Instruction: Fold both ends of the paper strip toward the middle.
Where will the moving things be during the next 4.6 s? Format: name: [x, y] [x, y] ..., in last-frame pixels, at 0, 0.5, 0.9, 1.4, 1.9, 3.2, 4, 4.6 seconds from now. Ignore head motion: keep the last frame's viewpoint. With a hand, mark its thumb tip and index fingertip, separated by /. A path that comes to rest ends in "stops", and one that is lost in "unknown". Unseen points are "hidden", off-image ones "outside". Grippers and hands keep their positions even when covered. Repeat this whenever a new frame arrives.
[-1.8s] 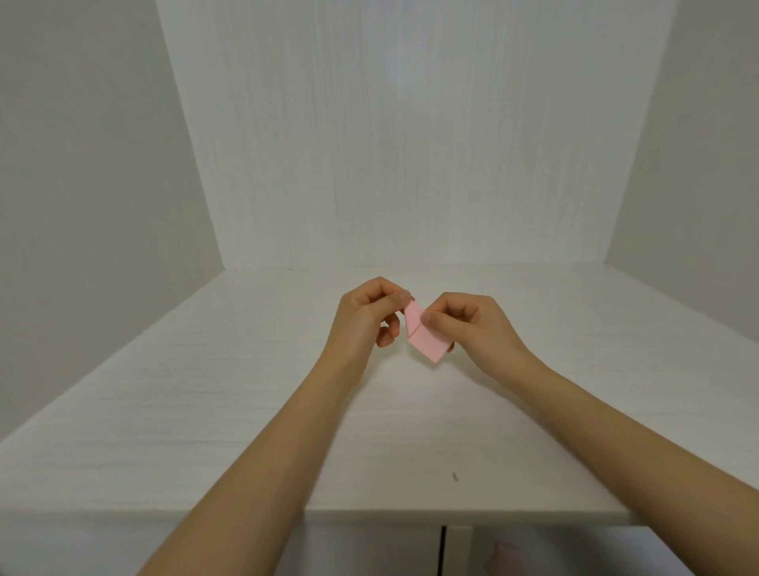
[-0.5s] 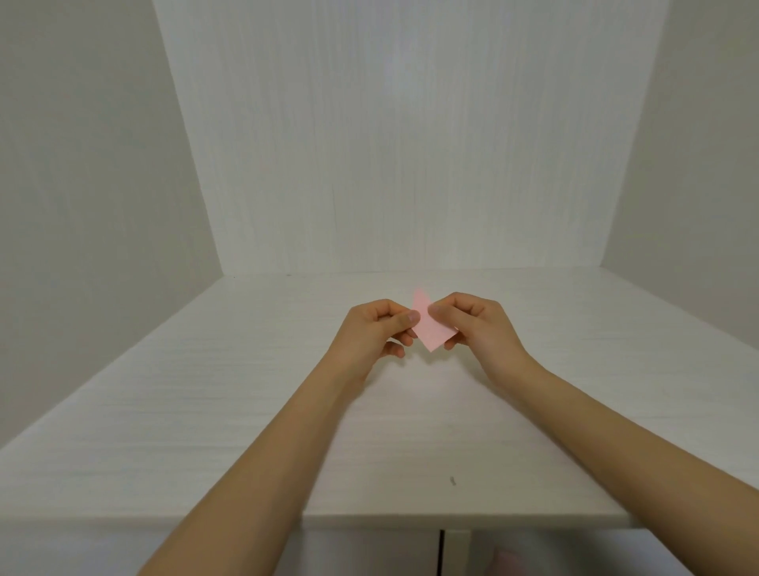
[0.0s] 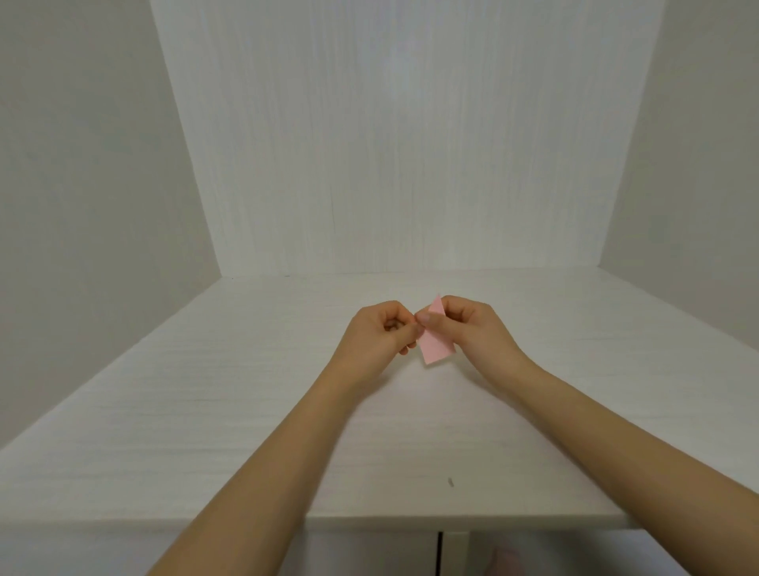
pink folded paper strip: [434, 333] [439, 344] [434, 341] [435, 344] [428, 343] [416, 347] [413, 332] [430, 303]
left hand: [418, 327]/[416, 334] [421, 334]/[418, 340] [416, 335]/[413, 339] [419, 338]/[419, 342] [418, 325]/[417, 334] [407, 331]/[411, 336] [406, 313]/[412, 320] [402, 316]/[425, 307]
right hand: [421, 314]/[417, 325] [433, 302]/[426, 320] [453, 286]/[437, 299] [438, 298]/[430, 310] [432, 309]/[434, 318] [437, 330]/[435, 333] [421, 314]/[420, 325] [436, 308]/[430, 307]

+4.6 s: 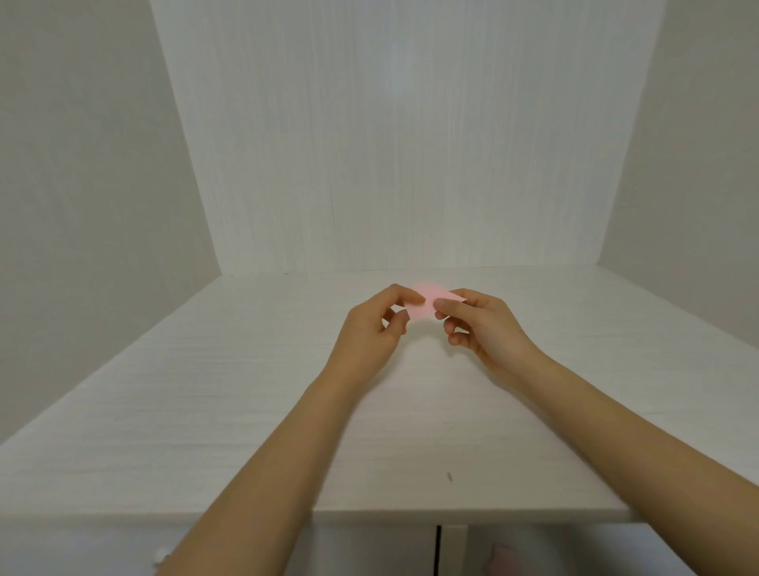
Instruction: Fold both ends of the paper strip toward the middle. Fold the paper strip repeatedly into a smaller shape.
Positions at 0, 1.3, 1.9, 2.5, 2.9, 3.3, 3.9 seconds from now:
left hand: [402, 312]/[424, 304] [405, 301]/[401, 303] [402, 298]/[398, 300] [404, 297]/[398, 301] [406, 302]/[401, 304] [404, 299]/[401, 301] [408, 300]/[411, 295]
right hand: [435, 305]/[430, 304] [428, 307]/[418, 317] [427, 308]/[418, 317] [425, 307]/[417, 319] [419, 311]/[415, 323] [421, 311]/[415, 313] [431, 304]/[423, 301]

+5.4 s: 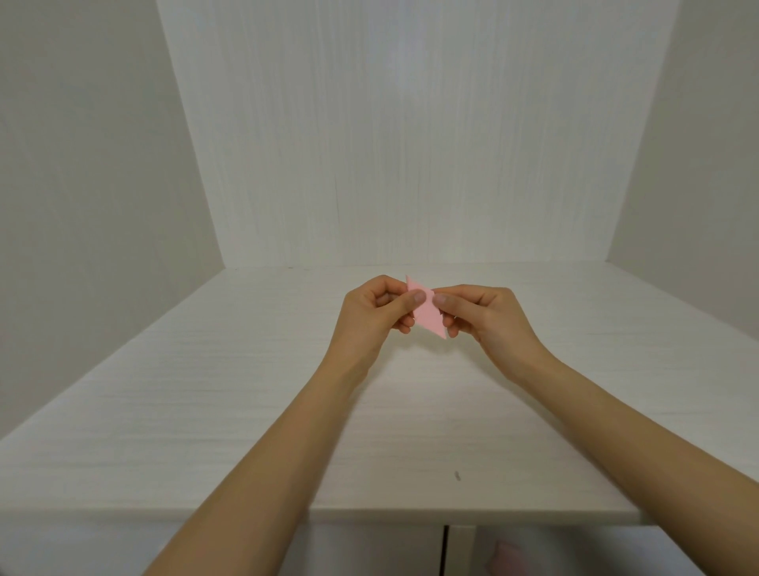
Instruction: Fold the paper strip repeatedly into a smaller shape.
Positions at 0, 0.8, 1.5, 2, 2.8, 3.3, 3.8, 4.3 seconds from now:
pink folded paper strip: [428, 310] [431, 312] [430, 312] [428, 318] [433, 318] [435, 313] [433, 309] [441, 319]
left hand: [417, 294]/[413, 300] [414, 291]/[416, 293] [412, 292]/[414, 294] [409, 290]/[407, 301] [419, 301]/[414, 312] [428, 312]/[427, 319] [423, 309]/[427, 317] [429, 317]/[428, 326]
right hand: [437, 299]/[426, 299] [437, 302]/[440, 312] [436, 299]/[432, 308] [433, 302]/[429, 312] [438, 301]/[434, 315] [440, 297]/[437, 312] [439, 295]/[435, 308] [432, 304]/[432, 319]

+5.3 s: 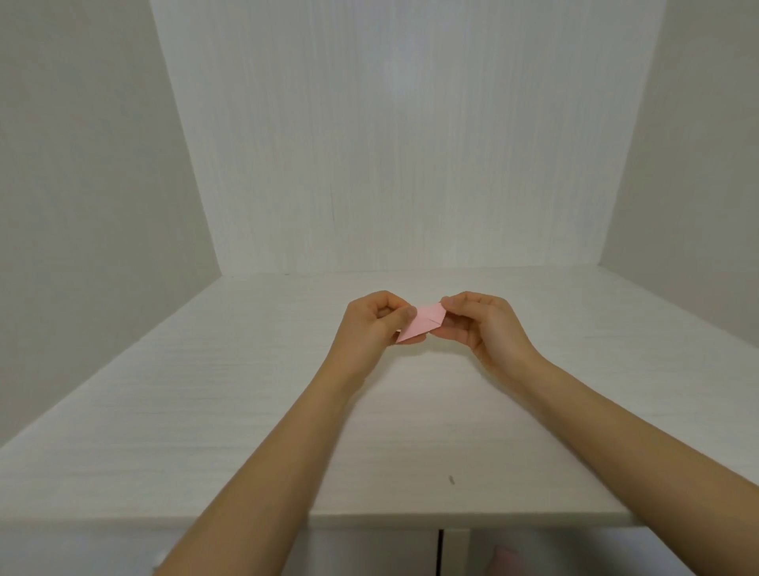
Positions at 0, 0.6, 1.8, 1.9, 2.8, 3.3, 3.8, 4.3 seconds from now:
pink folded paper strip: [422, 321] [417, 343] [387, 297] [387, 303] [413, 326] [414, 306] [419, 313] [422, 318]
left hand: [406, 315]/[410, 320] [416, 329]/[418, 334] [375, 282]/[383, 288] [376, 286]/[383, 293] [395, 304]/[402, 307] [399, 299]/[400, 312] [412, 309]/[414, 311] [416, 311]/[429, 308]
right hand: [444, 300]/[439, 311] [426, 335]/[423, 342] [441, 325]/[445, 330] [445, 309]/[444, 316] [423, 320]/[425, 325] [427, 310]/[423, 313] [430, 312]/[425, 320] [435, 313]/[428, 320]

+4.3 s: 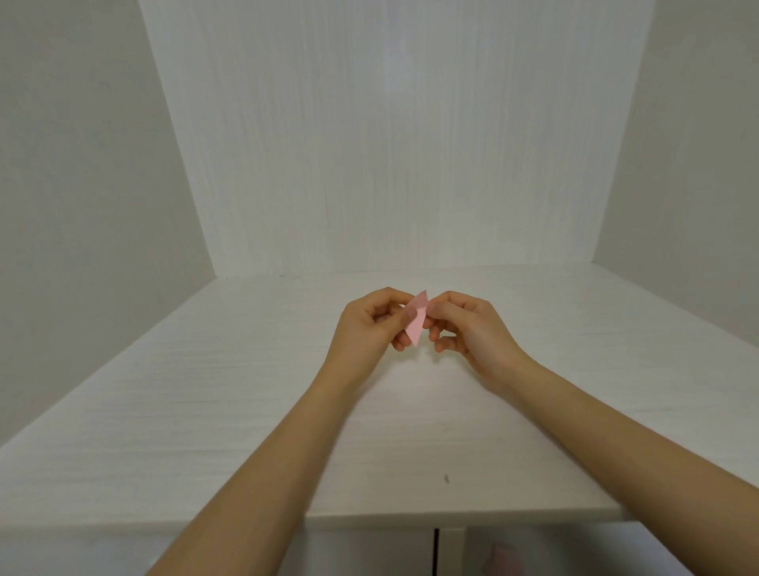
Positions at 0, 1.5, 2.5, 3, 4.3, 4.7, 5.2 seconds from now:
left hand: [411, 310]/[423, 307] [392, 306]/[401, 313] [392, 302]/[400, 309] [404, 311]/[410, 317] [402, 305]/[405, 312] [390, 300]/[399, 308] [400, 306]/[417, 322]
right hand: [429, 312]/[423, 319] [425, 308]/[419, 305] [420, 314]/[414, 306] [419, 309]/[415, 320] [412, 315]/[412, 326] [431, 305]/[412, 294] [418, 312]/[417, 318]

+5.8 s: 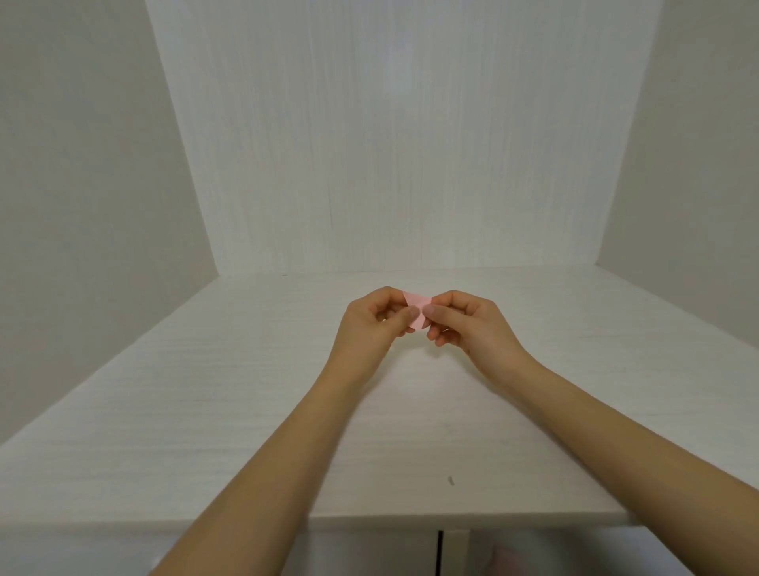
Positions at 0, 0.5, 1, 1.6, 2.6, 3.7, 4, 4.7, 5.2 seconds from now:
pink folded paper strip: [419, 308] [420, 310] [422, 311] [422, 316] [415, 309] [416, 317] stops
left hand: [412, 311]/[419, 307] [411, 310]/[422, 303] [414, 308]/[426, 298] [410, 314]/[428, 306] [413, 309]/[414, 302] [408, 313]/[410, 326] [410, 312]/[413, 327] [409, 309]/[415, 324] [410, 308]/[412, 316]
right hand: [426, 310]/[424, 316] [432, 307]/[429, 312] [434, 307]/[431, 313] [434, 306]/[432, 316] [430, 299]/[427, 310] [424, 311]/[418, 318] [421, 314]/[420, 324] [416, 322]/[425, 328] [425, 316]/[417, 323]

